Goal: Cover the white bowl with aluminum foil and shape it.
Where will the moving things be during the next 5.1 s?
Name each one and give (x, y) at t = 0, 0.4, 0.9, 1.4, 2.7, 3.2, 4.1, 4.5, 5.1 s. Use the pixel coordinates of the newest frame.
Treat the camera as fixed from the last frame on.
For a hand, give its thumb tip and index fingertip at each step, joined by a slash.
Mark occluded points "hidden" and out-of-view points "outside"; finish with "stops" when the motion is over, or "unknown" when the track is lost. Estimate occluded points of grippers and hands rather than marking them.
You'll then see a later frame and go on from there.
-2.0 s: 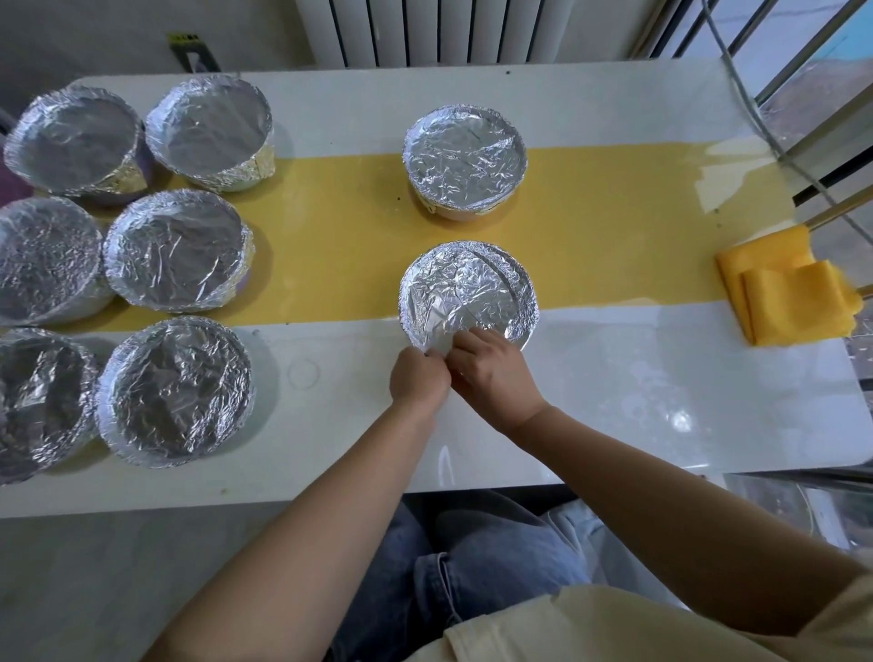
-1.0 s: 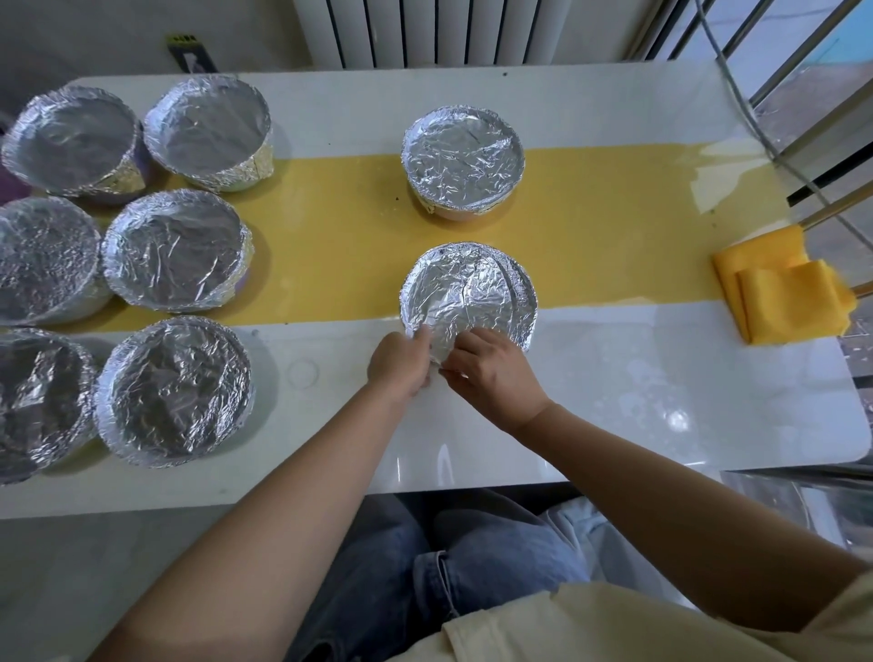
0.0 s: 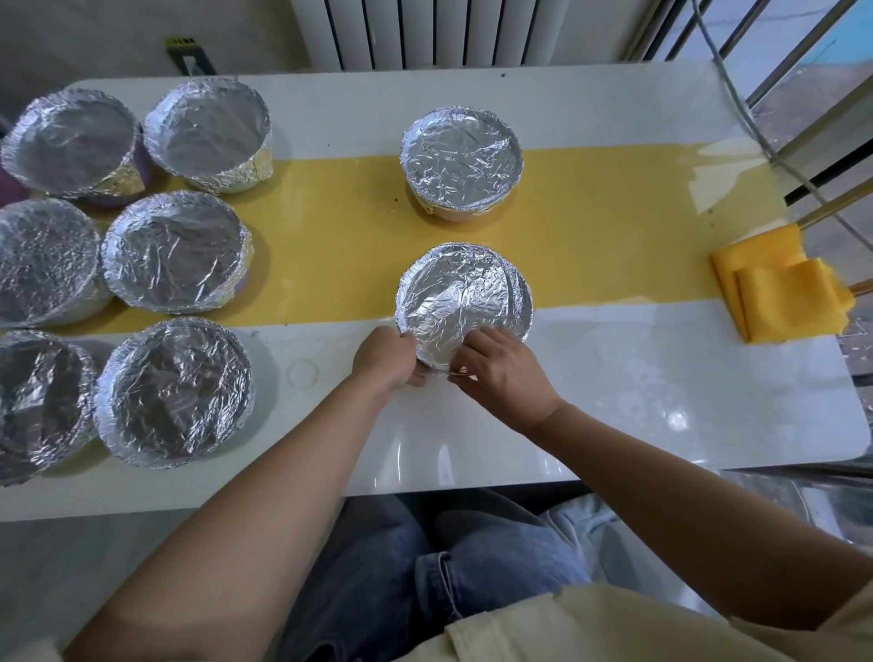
foil-covered white bowl: (464, 306) (461, 302) (463, 302) (459, 303) (454, 300) (454, 300) (446, 298) (449, 295) (443, 301)
left hand: (407, 336)/(420, 349) (433, 356)/(443, 376) (426, 349)/(440, 371) (422, 335)/(427, 368) (422, 329)/(425, 372) (424, 349)/(435, 372) (401, 332)/(403, 362) (407, 319)/(403, 356) (393, 342)/(406, 348)
right hand: (456, 372)/(466, 370) (452, 363)/(460, 376) (435, 361)/(451, 367) (451, 358)/(461, 371) (439, 356)/(451, 367) (434, 364)/(442, 368) (446, 353)/(453, 368) (441, 351)/(449, 366) (446, 360)/(457, 360)

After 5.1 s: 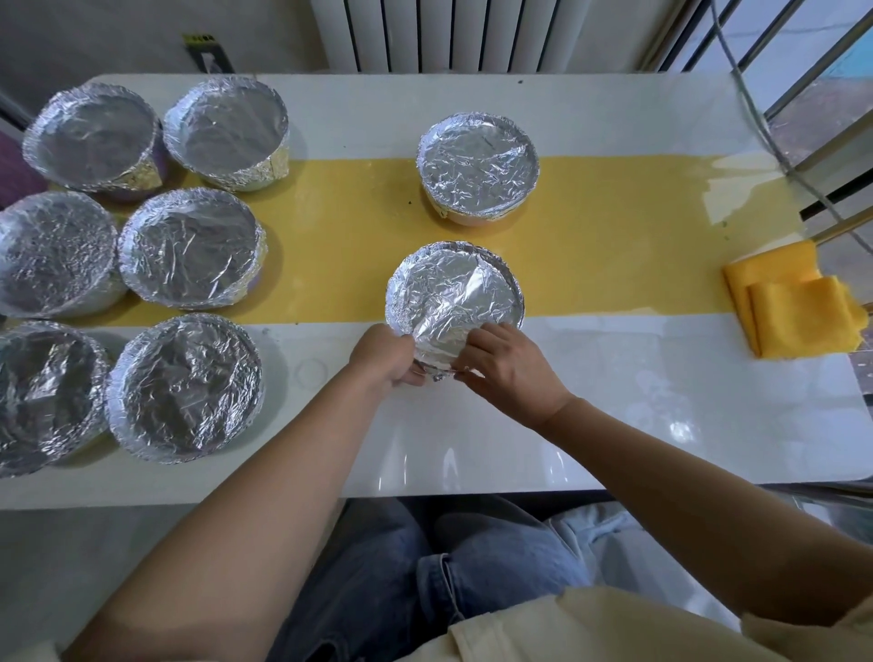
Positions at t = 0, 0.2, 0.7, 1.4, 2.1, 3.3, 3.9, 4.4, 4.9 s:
left hand: (403, 345)/(415, 352) (419, 338)/(425, 368) (433, 356)/(446, 362) (418, 338)/(426, 361) (411, 356)/(426, 364) (419, 361)/(432, 372) (401, 343)/(410, 361) (411, 351)/(424, 356) (397, 353)/(412, 358)
right hand: (456, 366)/(467, 366) (453, 356)/(462, 368) (448, 356)/(453, 369) (448, 356)/(462, 373) (435, 360)/(447, 372) (434, 364)/(446, 376) (442, 368)/(456, 379) (433, 362)/(448, 376) (456, 324)/(457, 309)

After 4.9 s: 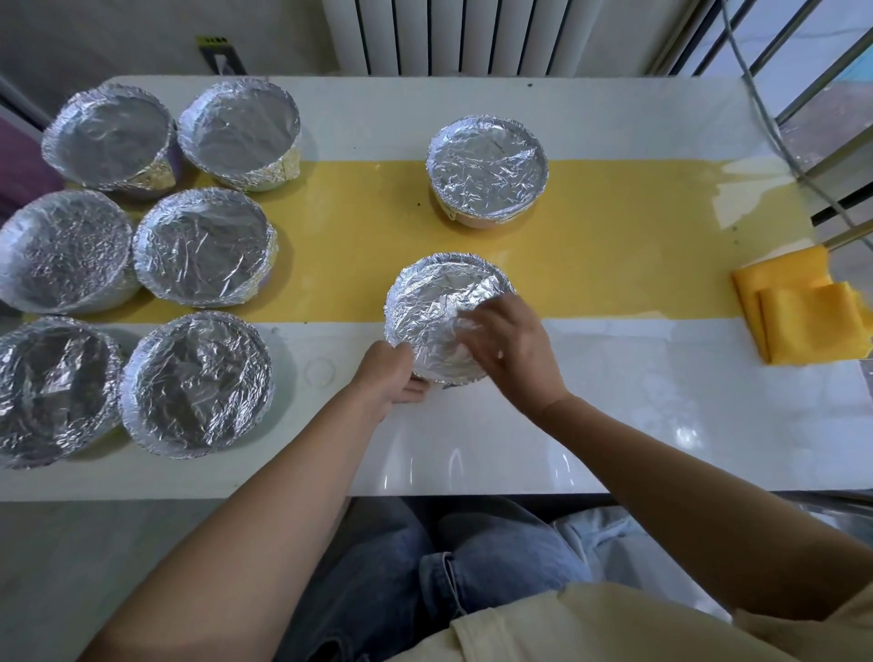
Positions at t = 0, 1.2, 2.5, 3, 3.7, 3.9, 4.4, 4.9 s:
foil-covered white bowl: (449, 318) (453, 320) (428, 322) stops
left hand: (405, 353)/(420, 359) (408, 267)/(424, 257) (363, 319)/(382, 319) (362, 307)/(365, 289) (367, 296)/(378, 283) (372, 281)/(387, 269) (376, 279)/(389, 272) (366, 288)/(376, 284)
right hand: (465, 326)/(466, 310) (470, 258)/(453, 254) (488, 303)/(471, 296) (479, 285)/(462, 275) (464, 272)/(451, 269) (442, 259)/(425, 252) (447, 263)/(434, 260) (457, 272)/(445, 266)

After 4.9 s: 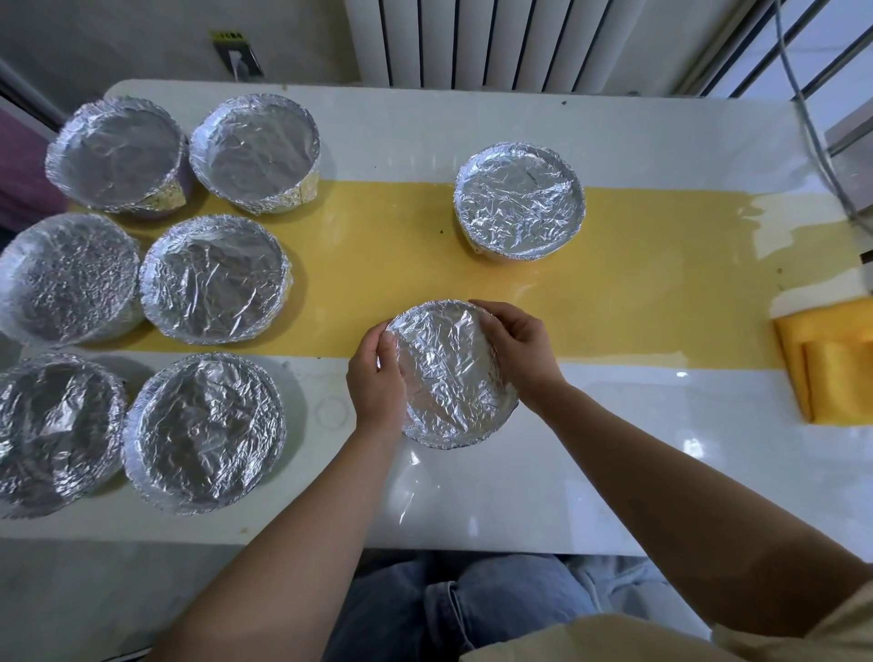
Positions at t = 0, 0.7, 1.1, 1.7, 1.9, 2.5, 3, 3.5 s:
foil-covered white bowl: (449, 374) (434, 361) (436, 359) (428, 359) (409, 342) (392, 344) stops
foil-covered orange bowl: (518, 201) (518, 201) (518, 201) (518, 201) (518, 201) (518, 201) (504, 197) (406, 201)
left hand: (385, 331)/(395, 324) (367, 374)/(371, 367) (357, 357)/(353, 337) (360, 350)/(381, 355) (339, 334)/(348, 323) (366, 274)/(372, 241) (451, 187)/(454, 184) (345, 201)/(344, 192)
right hand: (482, 316)/(470, 308) (504, 342)/(484, 331) (503, 333)/(497, 324) (496, 330)/(480, 341) (474, 312)/(454, 307) (524, 266)/(520, 275) (552, 221)/(566, 200) (454, 211)/(464, 191)

